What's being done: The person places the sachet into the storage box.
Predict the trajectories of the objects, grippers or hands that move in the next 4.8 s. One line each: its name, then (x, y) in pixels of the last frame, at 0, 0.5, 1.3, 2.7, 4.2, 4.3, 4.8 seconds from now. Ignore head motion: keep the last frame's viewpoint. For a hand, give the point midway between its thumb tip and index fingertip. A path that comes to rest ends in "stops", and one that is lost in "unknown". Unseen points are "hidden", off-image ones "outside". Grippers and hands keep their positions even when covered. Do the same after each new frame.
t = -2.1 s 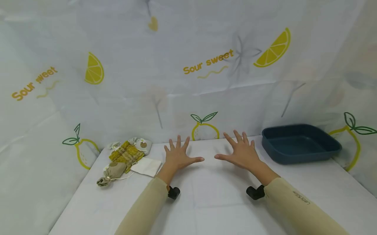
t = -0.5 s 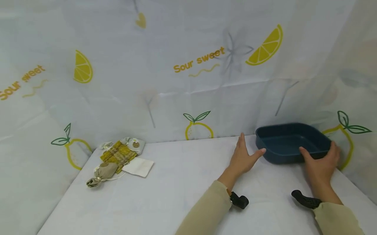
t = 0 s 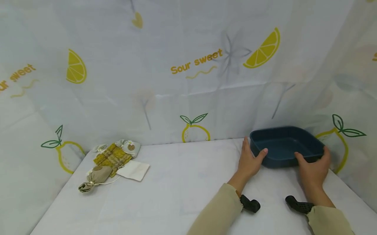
dark blue storage box: (286, 146) (282, 147) (274, 149) (254, 150) (214, 150) (211, 149) (196, 150)
left hand: (261, 142) (261, 144) (255, 146) (236, 147) (195, 147) (193, 148) (179, 149)
right hand: (319, 150) (318, 150) (310, 149) (285, 148) (240, 149) (238, 149) (223, 149)

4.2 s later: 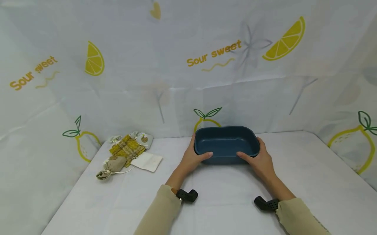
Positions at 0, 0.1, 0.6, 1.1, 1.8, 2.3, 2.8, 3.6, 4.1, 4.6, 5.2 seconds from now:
dark blue storage box: (227, 145) (224, 145) (209, 145) (207, 145) (208, 145) (208, 145) hidden hidden (208, 145) hidden hidden
khaki drawstring sachet: (113, 166) (113, 166) (113, 166) (113, 166) (113, 166) (113, 166) (114, 165) (115, 163) (113, 163) (109, 160) (116, 152)
left hand: (207, 142) (205, 142) (191, 143) (187, 144) (179, 138) (152, 135) (128, 148) (122, 157) (120, 158) (117, 155) (127, 145)
right hand: (254, 145) (252, 145) (236, 144) stops

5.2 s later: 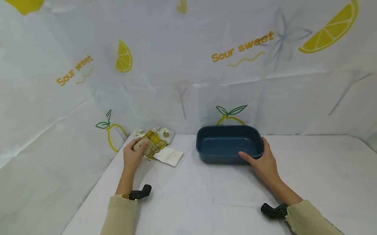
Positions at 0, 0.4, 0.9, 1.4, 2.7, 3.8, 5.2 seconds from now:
khaki drawstring sachet: (140, 146) (153, 138) (176, 129) (200, 122) (216, 143) (214, 143) (212, 142)
left hand: (150, 140) (164, 134) (188, 126) (212, 122) (227, 146) (222, 143) (179, 134)

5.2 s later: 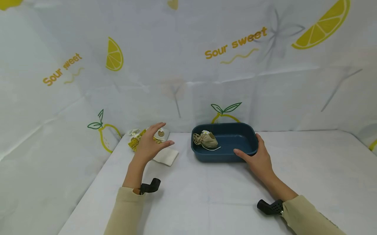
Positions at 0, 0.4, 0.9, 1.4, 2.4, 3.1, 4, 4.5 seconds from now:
flat white sachet: (167, 156) (167, 156) (168, 155) (170, 155) (173, 154) (169, 148) (191, 134) (204, 139)
left hand: (174, 133) (172, 140) (175, 152) (177, 154) (180, 151) (177, 144) (200, 131) (213, 136)

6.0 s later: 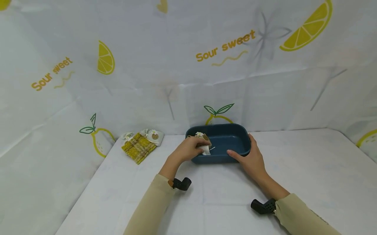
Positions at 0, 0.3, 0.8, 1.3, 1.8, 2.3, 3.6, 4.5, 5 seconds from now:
yellow plaid sachet: (139, 148) (139, 148) (139, 148) (139, 148) (139, 148) (142, 146) (143, 145) (142, 143) (142, 140)
left hand: (212, 147) (210, 146) (189, 140) (155, 133) (149, 137) (148, 141) (147, 143) (147, 141) (147, 138)

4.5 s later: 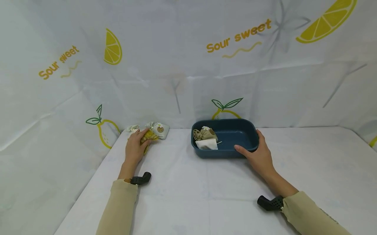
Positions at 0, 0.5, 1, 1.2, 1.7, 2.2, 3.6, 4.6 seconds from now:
yellow plaid sachet: (148, 136) (149, 134) (156, 130) (161, 129) (180, 122) (211, 124) (232, 141) (234, 142)
left hand: (153, 135) (153, 132) (160, 129) (165, 127) (185, 120) (214, 124) (238, 143) (240, 140)

